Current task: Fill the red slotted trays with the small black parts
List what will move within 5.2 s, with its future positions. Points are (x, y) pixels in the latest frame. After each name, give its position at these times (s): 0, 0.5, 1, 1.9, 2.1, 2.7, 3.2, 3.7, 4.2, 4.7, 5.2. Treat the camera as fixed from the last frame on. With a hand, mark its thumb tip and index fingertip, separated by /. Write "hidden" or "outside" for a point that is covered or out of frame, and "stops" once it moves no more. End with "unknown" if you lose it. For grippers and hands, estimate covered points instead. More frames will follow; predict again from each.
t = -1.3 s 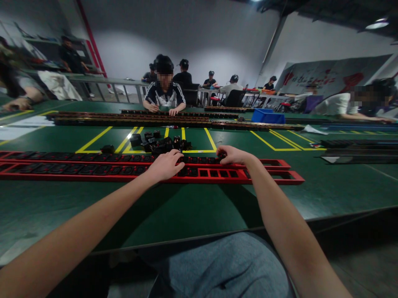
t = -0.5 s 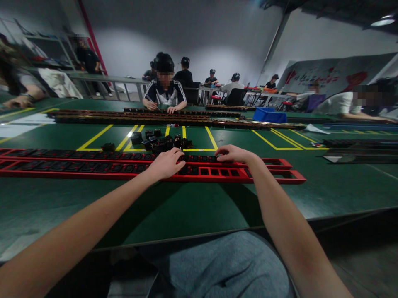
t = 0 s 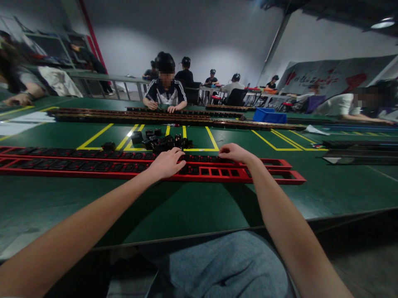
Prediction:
long red slotted tray: (145, 157) (145, 157) (145, 157) (145, 157) (145, 157) (142, 155) (136, 153) stops
long red slotted tray: (152, 171) (152, 171) (152, 171) (152, 171) (152, 171) (152, 171) (152, 171) (150, 171) (138, 165) stops
small black part: (223, 156) (223, 156) (222, 156) (210, 154) stops
left hand: (185, 160)/(184, 154) (185, 161)/(184, 155) (185, 160)/(184, 155) (185, 161)/(184, 155) (185, 161)/(184, 155) (184, 160)/(182, 155) (188, 160)/(187, 157) (196, 179)/(190, 169) (180, 172)/(175, 163) (176, 151)/(174, 148) (177, 155)/(174, 148)
right hand: (219, 156)/(220, 157) (220, 158)/(218, 158) (215, 157)/(220, 160) (216, 166)/(214, 159) (217, 168)/(213, 159) (210, 164)/(206, 149) (205, 160)/(202, 149) (214, 149)/(213, 145) (219, 145)/(217, 144) (219, 146)/(218, 145) (215, 148)/(213, 149)

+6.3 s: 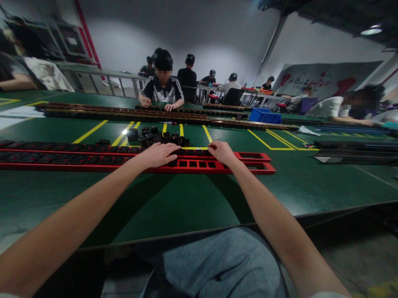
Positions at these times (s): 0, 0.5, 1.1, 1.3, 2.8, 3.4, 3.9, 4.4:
small black part: (206, 153) (206, 153) (206, 153) (206, 153) (197, 152) (188, 160) stops
small black part: hidden hidden hidden (176, 142) (181, 154) (179, 160) stops
left hand: (178, 156)/(181, 148) (183, 154)/(182, 148) (181, 152)/(179, 147) (181, 153)/(182, 143) (175, 158)/(177, 160) stops
right hand: (209, 148)/(207, 148) (208, 149)/(207, 149) (208, 148)/(206, 148) (207, 148)/(204, 146) (195, 158)/(193, 154) (186, 166)/(183, 161) stops

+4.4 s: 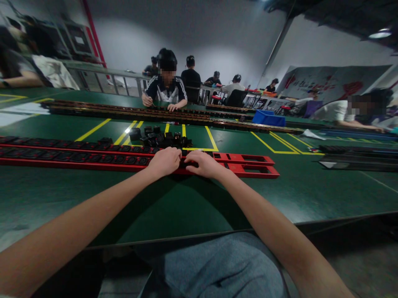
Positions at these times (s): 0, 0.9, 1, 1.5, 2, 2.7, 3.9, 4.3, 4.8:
small black part: hidden hidden hidden hidden (155, 141) (155, 140) (190, 155) stops
left hand: (178, 156)/(180, 160) (179, 156)/(179, 160) (179, 155)/(179, 160) (172, 147)/(174, 148) unknown
right hand: (187, 167)/(183, 164) (183, 169)/(181, 169) (184, 168)/(181, 168) (184, 167)/(182, 168) (200, 150)/(198, 153) (200, 151)/(198, 154) (193, 159)/(193, 156) stops

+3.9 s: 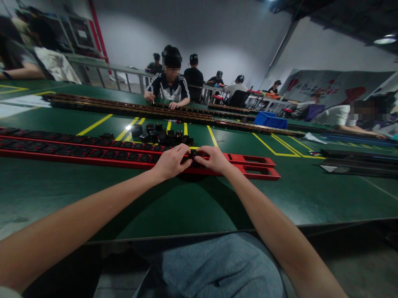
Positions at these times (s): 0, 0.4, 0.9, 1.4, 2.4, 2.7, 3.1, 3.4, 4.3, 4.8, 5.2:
small black part: (192, 154) (192, 154) (194, 154) (193, 154) (194, 160) stops
right hand: (195, 158)/(195, 155) (194, 158)/(196, 156) (193, 158)/(196, 157) (192, 158)/(194, 157) (201, 158)/(199, 152) (198, 164)/(197, 160) (198, 166)/(198, 165) (198, 167)/(195, 167) (198, 164)/(195, 164) stops

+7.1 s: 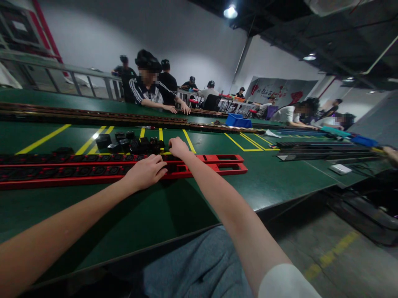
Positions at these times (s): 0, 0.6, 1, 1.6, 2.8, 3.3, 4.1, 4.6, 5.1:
small black part: (170, 146) (187, 147) (186, 147) (185, 146) (186, 152) (194, 147) (194, 151) stops
right hand: (171, 148)/(170, 146) (183, 149)/(184, 143) (181, 150)/(182, 141) (181, 151)/(180, 143) (176, 151)/(182, 157) (194, 136)/(191, 148) (187, 149)/(193, 154) (183, 154)/(193, 155) (183, 155)/(193, 154)

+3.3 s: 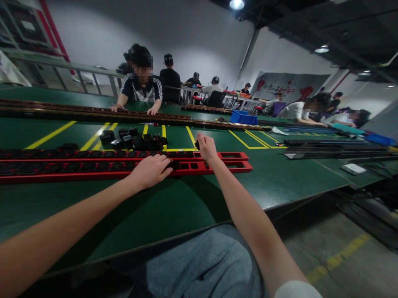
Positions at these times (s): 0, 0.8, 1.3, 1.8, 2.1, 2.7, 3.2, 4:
small black part: (198, 144) (198, 148) (197, 150) (197, 151) (197, 151) (197, 152) (197, 153) hidden
right hand: (198, 133)/(195, 145) (191, 146)/(196, 151) (186, 151)/(197, 152) (186, 152)/(197, 151) (187, 151)/(195, 150) (190, 149)/(195, 153) (196, 148)/(195, 151) (191, 148)/(193, 154)

